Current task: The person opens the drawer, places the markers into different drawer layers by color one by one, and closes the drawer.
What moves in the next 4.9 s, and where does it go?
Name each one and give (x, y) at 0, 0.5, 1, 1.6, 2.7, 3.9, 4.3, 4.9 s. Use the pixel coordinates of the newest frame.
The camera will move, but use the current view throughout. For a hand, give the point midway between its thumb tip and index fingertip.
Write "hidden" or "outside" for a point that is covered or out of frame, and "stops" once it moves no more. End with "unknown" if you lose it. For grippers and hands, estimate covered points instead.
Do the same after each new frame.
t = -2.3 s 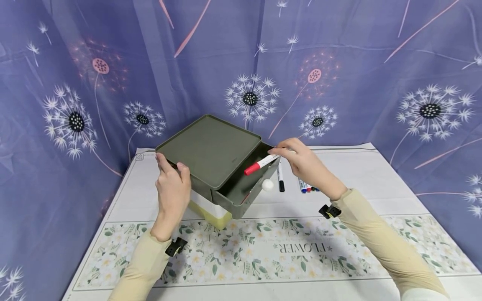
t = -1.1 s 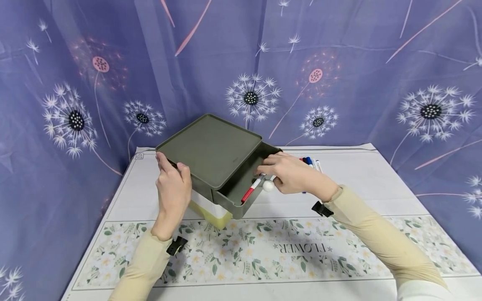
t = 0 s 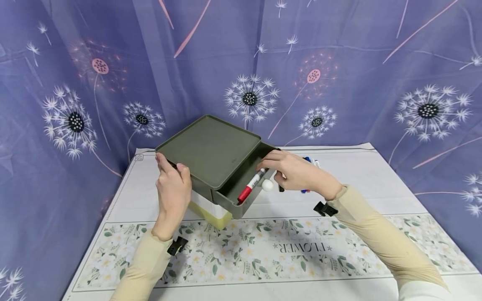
white marker with red cap: (252, 184) (244, 181) (245, 175) stops
white marker with red cap: (304, 177) (304, 177) (304, 177) (304, 177) (304, 177) (298, 172) (298, 168) (297, 159)
right hand: (271, 171) (269, 170) (276, 156) (297, 144) (310, 178) (304, 181) (304, 179) (304, 168)

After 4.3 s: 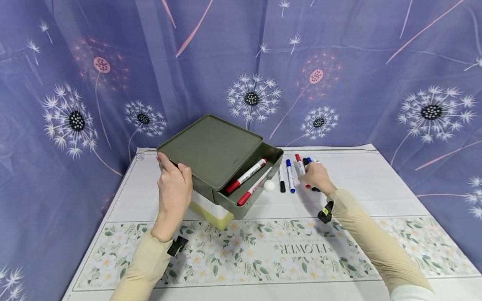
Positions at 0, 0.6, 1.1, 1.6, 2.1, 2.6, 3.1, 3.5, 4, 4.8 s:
white marker with red cap: (302, 170) (301, 161) (301, 153) (301, 151) (298, 148) (294, 146) (292, 144) (287, 142) (281, 143) (266, 160)
right hand: (306, 180) (306, 169) (307, 163) (307, 161) (306, 157) (303, 155) (302, 152) (297, 148) (293, 147) (284, 151)

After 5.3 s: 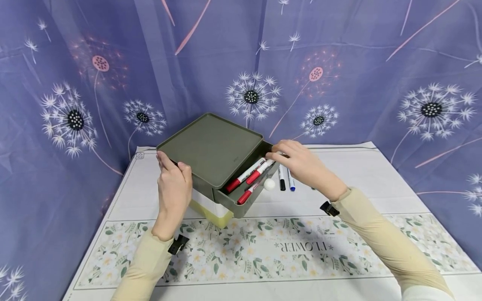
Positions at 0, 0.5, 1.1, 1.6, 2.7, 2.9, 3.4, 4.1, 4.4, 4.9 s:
white marker with red cap: (261, 171) (257, 181) (249, 177) (249, 171) (251, 167) stops
right hand: (281, 156) (273, 169) (273, 167) (277, 165) (271, 182) (270, 184) (269, 184) (267, 183) (266, 183) (263, 181)

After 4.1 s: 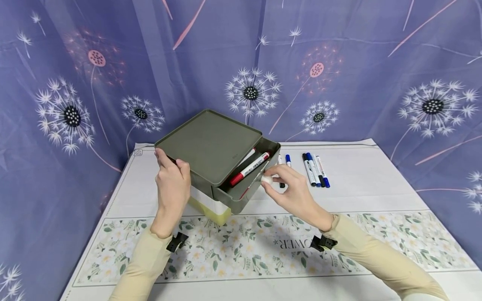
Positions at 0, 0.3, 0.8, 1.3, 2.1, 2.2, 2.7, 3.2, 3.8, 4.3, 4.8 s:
right hand: (267, 180) (265, 180) (263, 179) (261, 177) (257, 175) (257, 175) (255, 174) (253, 173) (250, 172) (246, 170) (246, 170)

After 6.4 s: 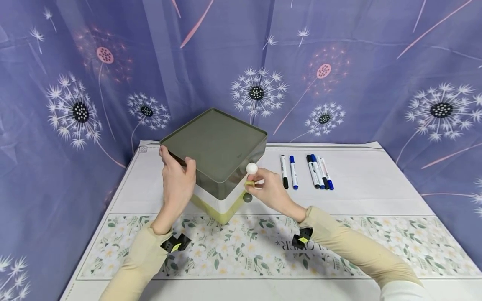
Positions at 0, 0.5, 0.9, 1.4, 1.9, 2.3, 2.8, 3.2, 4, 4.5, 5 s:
white drawer with yellow knob: (239, 189) (239, 189) (241, 189) (242, 189) (243, 188) (244, 188) (245, 188) (246, 187) (249, 188) stops
right hand: (251, 184) (251, 185) (252, 186) (253, 187) (255, 189) (256, 190) (258, 191) (259, 193) (264, 195) (267, 197) (269, 199)

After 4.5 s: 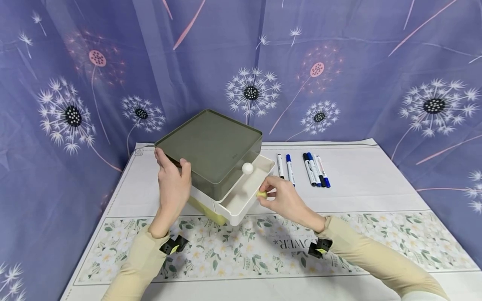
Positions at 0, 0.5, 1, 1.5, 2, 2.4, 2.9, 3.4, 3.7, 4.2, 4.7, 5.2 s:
right hand: (263, 197) (266, 198) (267, 200) (268, 198) (282, 185) (286, 182) (283, 181) (283, 178) (284, 177) (284, 181) (287, 183) (289, 183)

